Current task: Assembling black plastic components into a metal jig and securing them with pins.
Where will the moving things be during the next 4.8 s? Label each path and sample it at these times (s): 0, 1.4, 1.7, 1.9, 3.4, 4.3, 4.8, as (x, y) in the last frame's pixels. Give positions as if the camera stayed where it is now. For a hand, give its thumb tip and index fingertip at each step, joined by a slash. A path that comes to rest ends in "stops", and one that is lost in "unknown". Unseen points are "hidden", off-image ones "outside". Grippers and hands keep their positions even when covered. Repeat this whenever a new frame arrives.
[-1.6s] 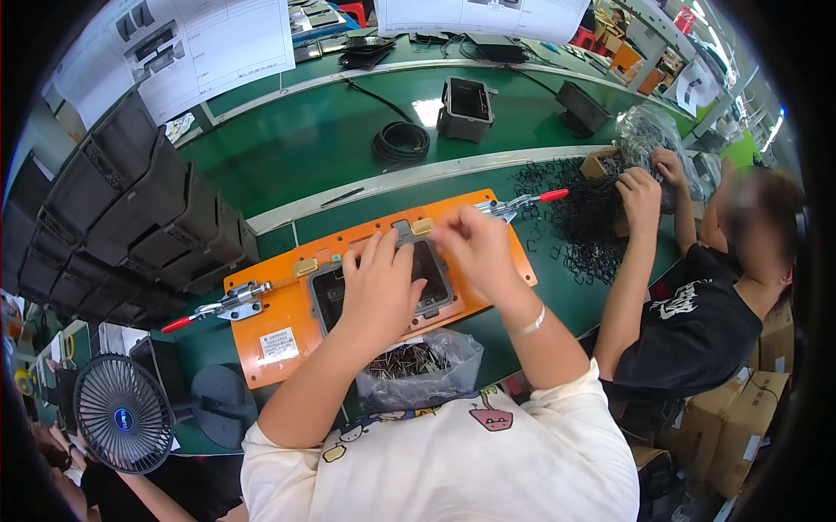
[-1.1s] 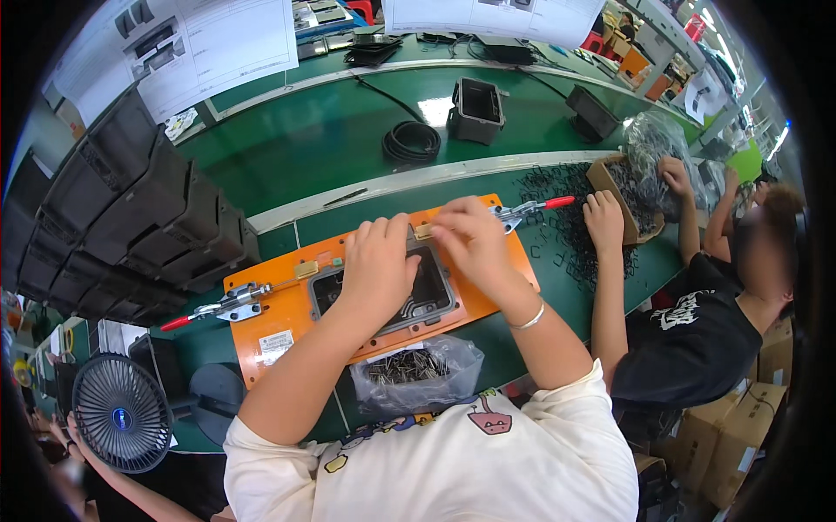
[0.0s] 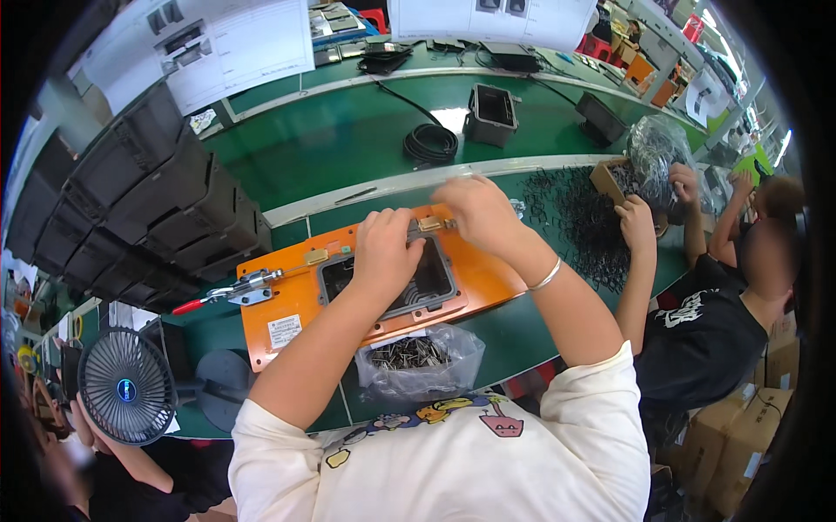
left hand: (418, 242)/(411, 215) (383, 381)/(382, 369) (373, 368)/(373, 357) (366, 374)/(366, 360) (389, 417)/(354, 420) (384, 412)/(398, 404) (402, 416)/(416, 411)
right hand: (451, 210)/(440, 200) (458, 357)/(464, 362) (453, 366)/(459, 368) (454, 361)/(461, 360) (456, 386)/(487, 366) (460, 388)/(458, 368) (451, 393)/(449, 378)

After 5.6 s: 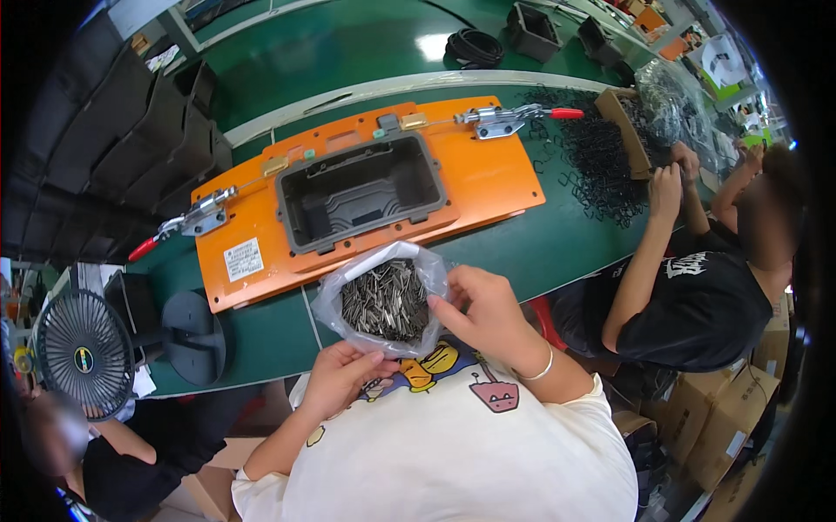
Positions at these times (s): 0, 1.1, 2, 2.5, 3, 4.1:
black plastic housing: (196, 86) (196, 86) (196, 86) (221, 78) (327, 11) (299, 493)
left hand: (375, 354)/(385, 345) (360, 355)/(318, 298) (289, 63)/(252, 58) (259, 85)/(242, 87) (343, 100)/(306, 83) (301, 497)/(304, 497)
right hand: (433, 304)/(446, 291) (465, 252)/(471, 251) (478, 244)/(482, 249) (477, 243)/(482, 248) (480, 237)/(485, 241) (502, 196)/(504, 180)

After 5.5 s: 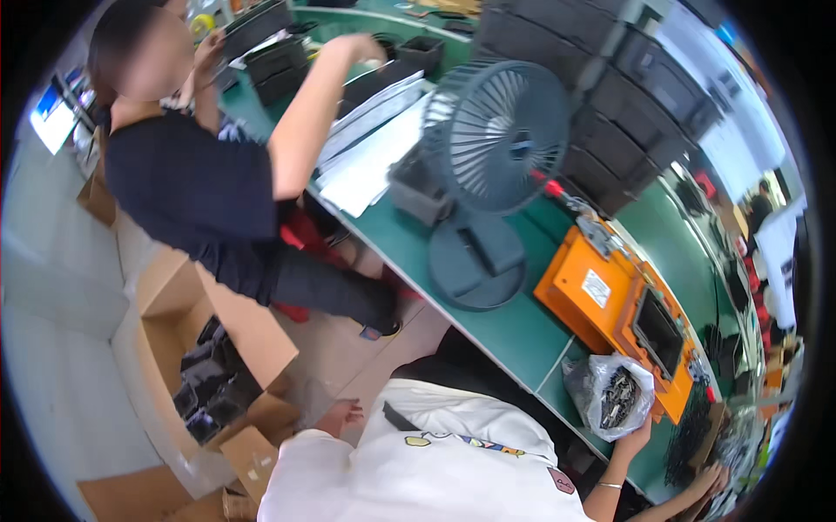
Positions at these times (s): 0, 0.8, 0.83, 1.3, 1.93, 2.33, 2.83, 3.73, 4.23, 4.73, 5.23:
small dark plastic latch: hidden (669, 425) (669, 425) (669, 425) (660, 408) (650, 390) (654, 360) (642, 287) (636, 288) (634, 286) (649, 283)
left hand: (354, 400)/(357, 404) (437, 312)/(435, 312) (439, 311)/(437, 311) (424, 333)/(425, 323) (471, 400)/(468, 387) (645, 389)/(654, 375) (649, 379)/(661, 373) (630, 363)/(636, 336) (628, 367)/(635, 338) (630, 366)/(632, 337) (603, 406)/(611, 402)
right hand: (632, 413)/(638, 407) (564, 449)/(568, 448) (563, 448)/(567, 446) (569, 471)/(570, 467) (674, 426)/(674, 425) (650, 408)/(659, 394) (660, 361)/(661, 348) (649, 277)/(650, 277) (642, 284)/(645, 286) (636, 289)/(642, 285) (631, 405)/(631, 402)

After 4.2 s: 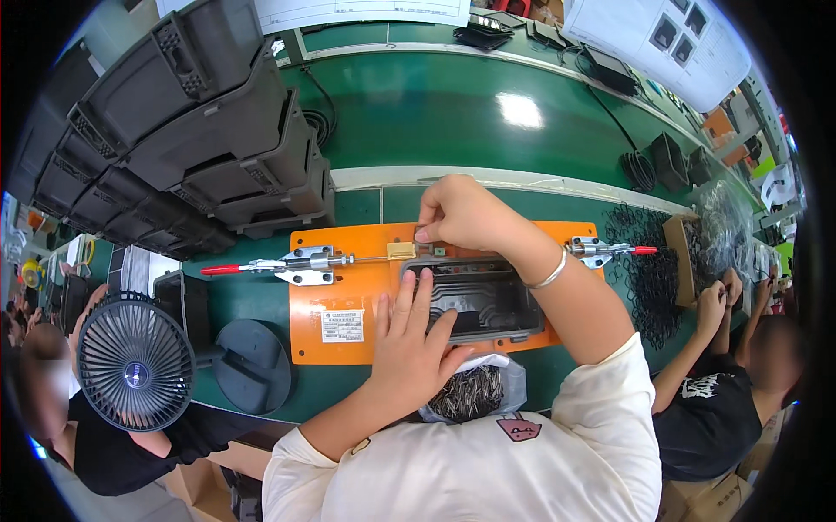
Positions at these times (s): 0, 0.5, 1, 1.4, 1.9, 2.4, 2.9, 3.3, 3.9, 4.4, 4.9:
red-handled toggle clamp lever: (221, 270) (221, 270) (221, 270) (221, 270) (221, 270) (221, 270) (226, 264) (217, 249) (225, 252) (223, 253) (219, 262)
left hand: (465, 351)/(452, 313) (465, 351)/(449, 314) (449, 420)/(458, 411) (443, 408)/(448, 400) (375, 269)/(378, 263) (387, 269)/(397, 243) (241, 261)/(234, 260) (176, 227)/(186, 233) (180, 216)/(193, 240) (180, 220)/(190, 242) (369, 234)/(353, 247)
right hand: (422, 240)/(432, 233) (421, 250)/(429, 234) (488, 399)/(488, 393) (487, 408)/(478, 406) (537, 245)/(539, 239) (518, 263)/(521, 231) (426, 254)/(436, 226) (427, 257)/(441, 235) (425, 248)/(435, 235) (421, 247)/(434, 236) (417, 250)/(434, 232)

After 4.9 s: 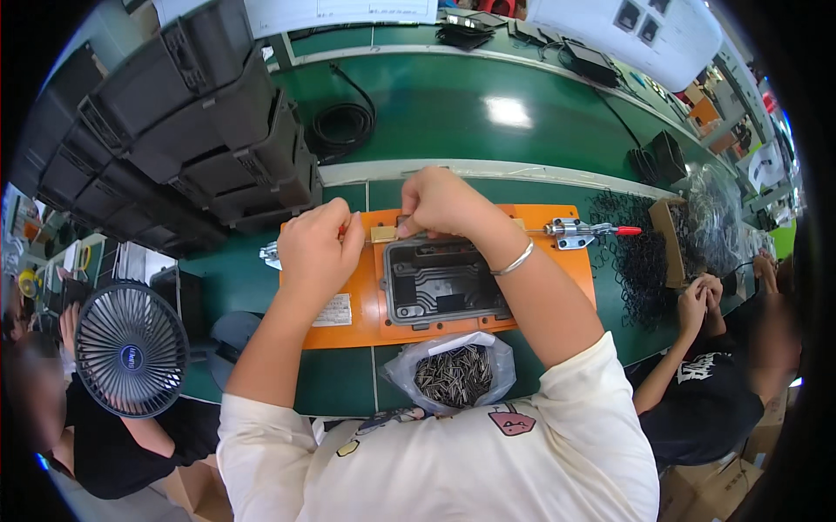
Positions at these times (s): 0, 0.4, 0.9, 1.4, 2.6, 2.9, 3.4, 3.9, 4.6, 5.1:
red-handled toggle clamp lever: (628, 231) (626, 231) (634, 210) stops
left hand: (353, 221)/(338, 233) (340, 236)/(327, 223) (485, 246)/(473, 226) (482, 246)/(472, 228) (478, 236)/(469, 215) (488, 244)/(479, 217) (488, 244)/(479, 217) (488, 244)/(480, 208) (489, 241)/(482, 206) (482, 232)/(479, 204)
right hand: (400, 236)/(417, 218) (620, 203)/(638, 208) (666, 180)/(647, 189) (660, 182)/(649, 197) unknown

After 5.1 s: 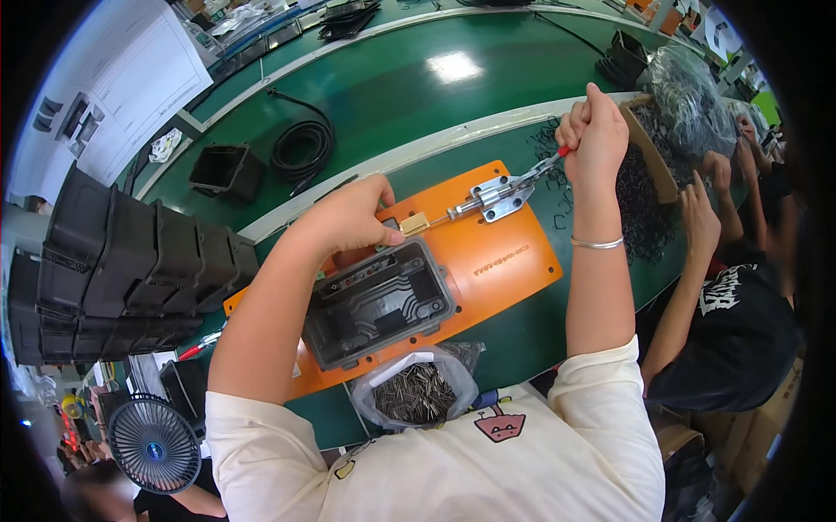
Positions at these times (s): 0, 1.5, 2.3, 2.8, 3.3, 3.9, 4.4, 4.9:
red-handled toggle clamp lever: (566, 150) (565, 150) (576, 154) (571, 154) (568, 153) (569, 152) (570, 152) (591, 148)
left hand: (397, 238)/(387, 207) (407, 254)/(390, 205) (392, 258)/(401, 215) (397, 257)/(400, 220) (387, 259)/(393, 214) (386, 240)/(382, 225) (404, 279)/(396, 240) (406, 274)/(384, 233)
right hand: (592, 85)/(589, 118) (591, 85)/(587, 117) (608, 94)/(606, 121) (603, 91)/(600, 122) (599, 87)/(595, 120) (598, 88)/(596, 123) (598, 88)/(597, 122) (602, 103)/(598, 118)

